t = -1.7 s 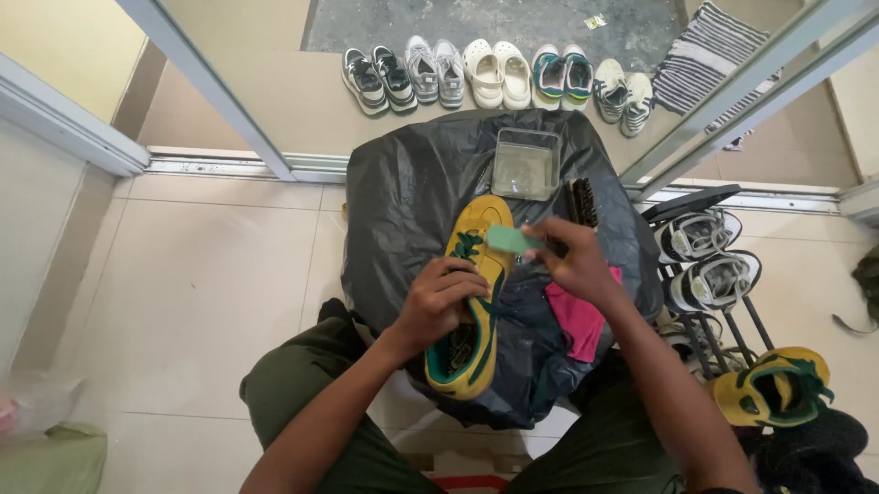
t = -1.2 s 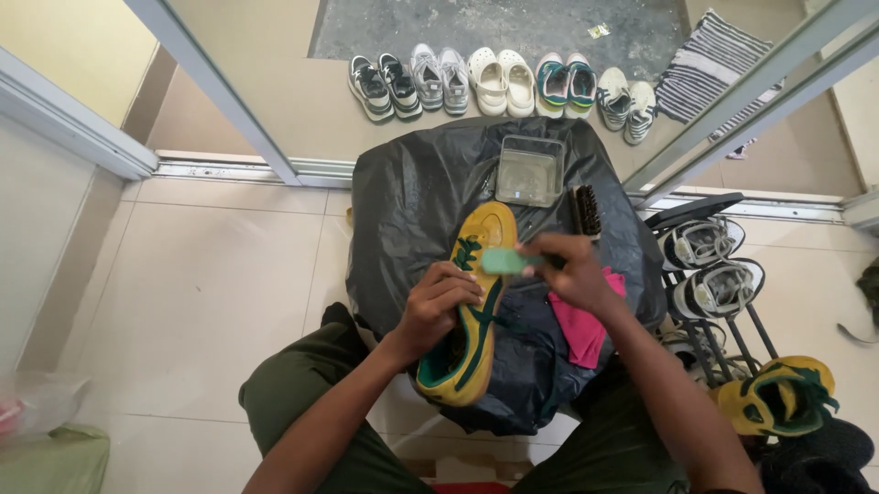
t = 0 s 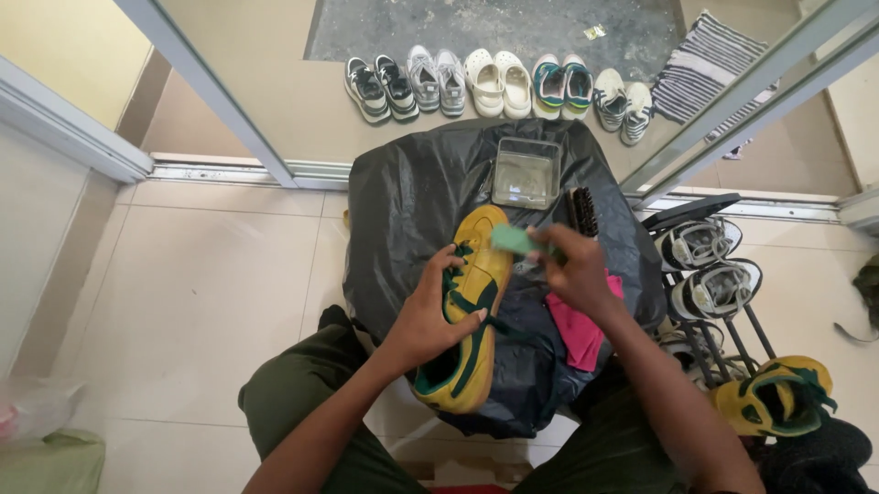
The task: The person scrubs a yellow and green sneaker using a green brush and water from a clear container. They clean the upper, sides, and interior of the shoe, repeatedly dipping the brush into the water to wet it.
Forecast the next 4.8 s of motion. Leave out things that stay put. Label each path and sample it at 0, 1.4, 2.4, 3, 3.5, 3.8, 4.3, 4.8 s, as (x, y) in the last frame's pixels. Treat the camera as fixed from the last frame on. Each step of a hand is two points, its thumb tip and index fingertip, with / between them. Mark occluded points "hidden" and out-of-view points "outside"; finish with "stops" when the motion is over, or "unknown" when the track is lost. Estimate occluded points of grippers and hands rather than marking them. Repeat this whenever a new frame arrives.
green scrubbing brush: (519, 242) (517, 231) (491, 284) (511, 253) (508, 257) (519, 249) (504, 266) (484, 303)
right hand: (527, 255)/(533, 244) (535, 237)/(529, 239) (515, 285)/(503, 285) (534, 258)/(527, 258) (531, 265)/(520, 261) (541, 260)/(528, 253) (532, 275)/(519, 280) (507, 305)/(496, 301)

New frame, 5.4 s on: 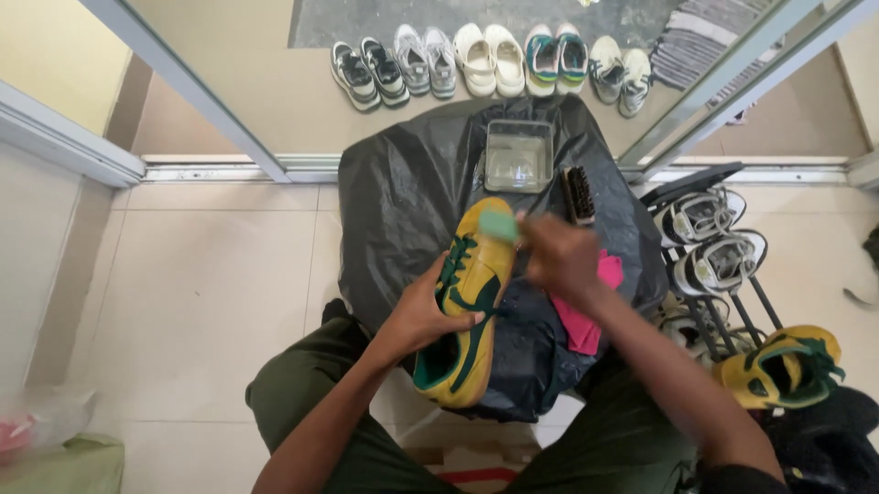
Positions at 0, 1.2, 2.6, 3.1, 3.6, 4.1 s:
green scrubbing brush: (505, 228) (478, 285) (488, 299) (515, 263) (490, 310) (510, 249)
left hand: (492, 320)/(455, 246) (495, 322)/(456, 249) (477, 324)/(455, 255) (473, 324)/(455, 260) (478, 329)/(454, 256) (492, 332)/(457, 255)
right hand: (530, 234)/(518, 237) (502, 290)/(490, 287) (515, 300)/(496, 297) (530, 273)/(525, 259) (518, 307)/(501, 308) (531, 258)/(517, 249)

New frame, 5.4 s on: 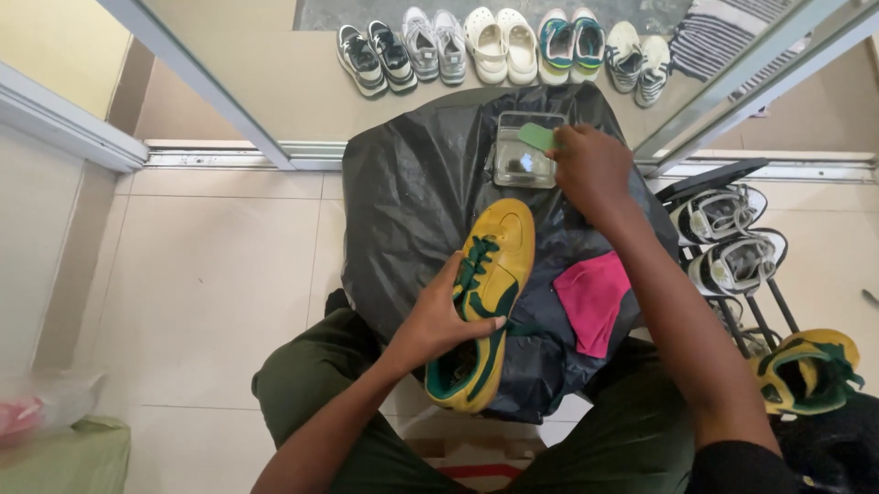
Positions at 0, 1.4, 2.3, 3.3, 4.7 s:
yellow and green sneaker: (482, 303) (501, 311) stops
green scrubbing brush: (543, 140) (543, 220) (551, 214) (561, 229) (534, 214)
left hand: (515, 322)/(465, 245) (480, 315)/(491, 255) (477, 318)/(489, 257) (475, 316)/(481, 259) (473, 318)/(473, 263)
right hand: (550, 152)/(557, 143) (562, 234)/(558, 226) (570, 230)/(562, 220) (582, 247)/(573, 231) (542, 238)/(548, 216)

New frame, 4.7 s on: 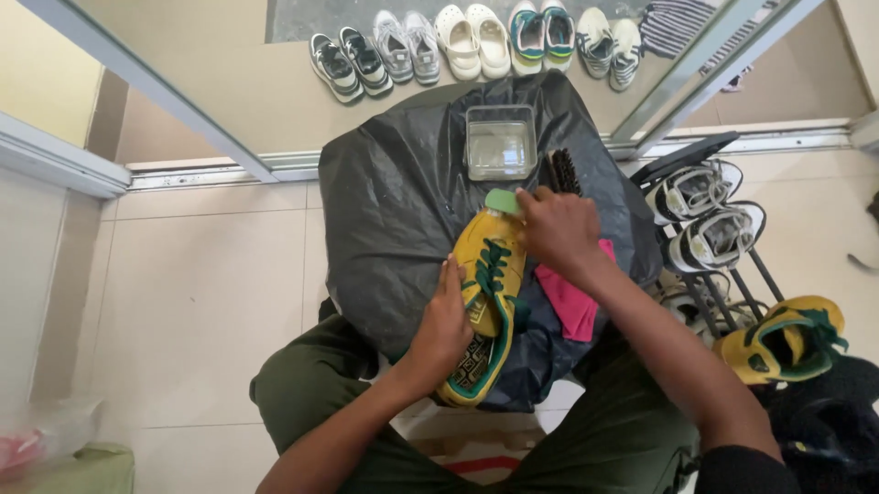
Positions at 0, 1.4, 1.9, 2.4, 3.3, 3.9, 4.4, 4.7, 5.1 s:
yellow and green sneaker: (485, 305) (450, 287) (447, 275) (453, 273) (442, 271) stops
green scrubbing brush: (508, 203) (554, 162) (499, 140) (517, 126) (502, 336) (507, 317) (518, 303) (521, 305) (528, 297)
left hand: (455, 310)/(450, 256) (438, 277)/(471, 275) (428, 251)/(468, 268) (449, 253)/(456, 225) (453, 243)/(453, 231) (450, 239)/(450, 234) stops
right hand: (517, 226)/(522, 204) (560, 180)/(565, 154) (513, 156)/(516, 144) (521, 143)/(530, 127) (508, 340)/(510, 328) (524, 334)/(527, 323) (526, 305)/(530, 300) (527, 306)/(537, 308) (528, 298)/(538, 288)

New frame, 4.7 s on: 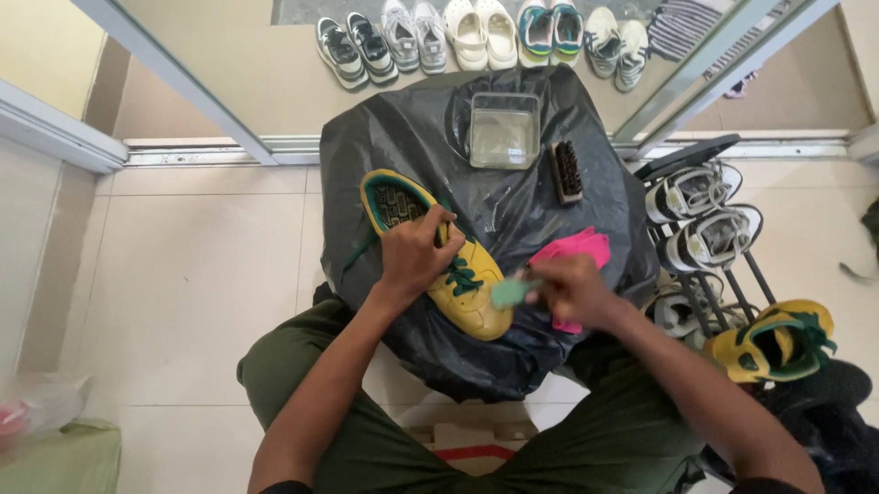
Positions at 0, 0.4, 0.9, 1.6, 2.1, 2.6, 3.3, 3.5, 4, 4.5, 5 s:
yellow and green sneaker: (438, 257) (438, 257) (438, 255) (435, 257) (436, 256) (435, 258) (431, 266) (428, 265) stops
green scrubbing brush: (516, 291) (524, 283) (511, 333) (517, 321) (526, 299) (514, 313) (520, 238) (513, 240) (510, 128) (507, 172) (460, 275)
left hand: (447, 227)/(449, 222) (447, 228)/(449, 223) (448, 228)/(448, 224) (449, 230)/(449, 223) (448, 228)/(449, 223) (450, 231)/(449, 225) (456, 239)/(455, 228) (449, 227)/(438, 217) (449, 222)/(429, 237) (441, 219)/(429, 243) (438, 218)/(429, 245)
right hand: (522, 292)/(533, 294) (524, 285)/(534, 275) (515, 323)/(525, 329) (518, 319)/(531, 316) (568, 309)/(538, 291) (562, 320)/(526, 307) (522, 259)/(533, 244) (522, 263)/(521, 229) (521, 145)/(516, 137) (515, 201)/(513, 176) (464, 318)/(463, 276)

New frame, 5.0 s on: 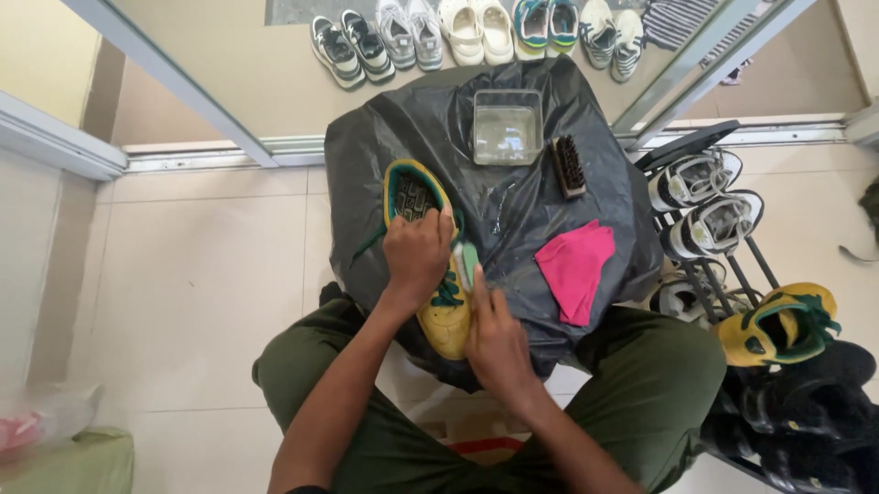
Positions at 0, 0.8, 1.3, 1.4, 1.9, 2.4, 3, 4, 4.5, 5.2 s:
green scrubbing brush: (470, 269) (484, 276) (479, 275) (478, 265) (481, 271) (480, 279) (482, 302) (468, 285) (464, 294) (473, 288)
left hand: (446, 213)/(438, 240) (453, 213)/(442, 246) (449, 213)/(442, 246) (446, 211)/(441, 245) (445, 218)/(442, 232) (441, 216)/(433, 248) (430, 214)/(426, 249) (425, 208)/(429, 241) (428, 207)/(431, 240) (435, 210)/(435, 245)
right hand: (475, 312)/(473, 269) (494, 309)/(494, 272) (484, 303)/(483, 268) (483, 289)/(483, 258) (487, 294)/(485, 264) (485, 302)/(489, 271) (480, 339)/(490, 301) (466, 323)/(468, 285) (469, 335)/(466, 295) (477, 323)/(475, 289)

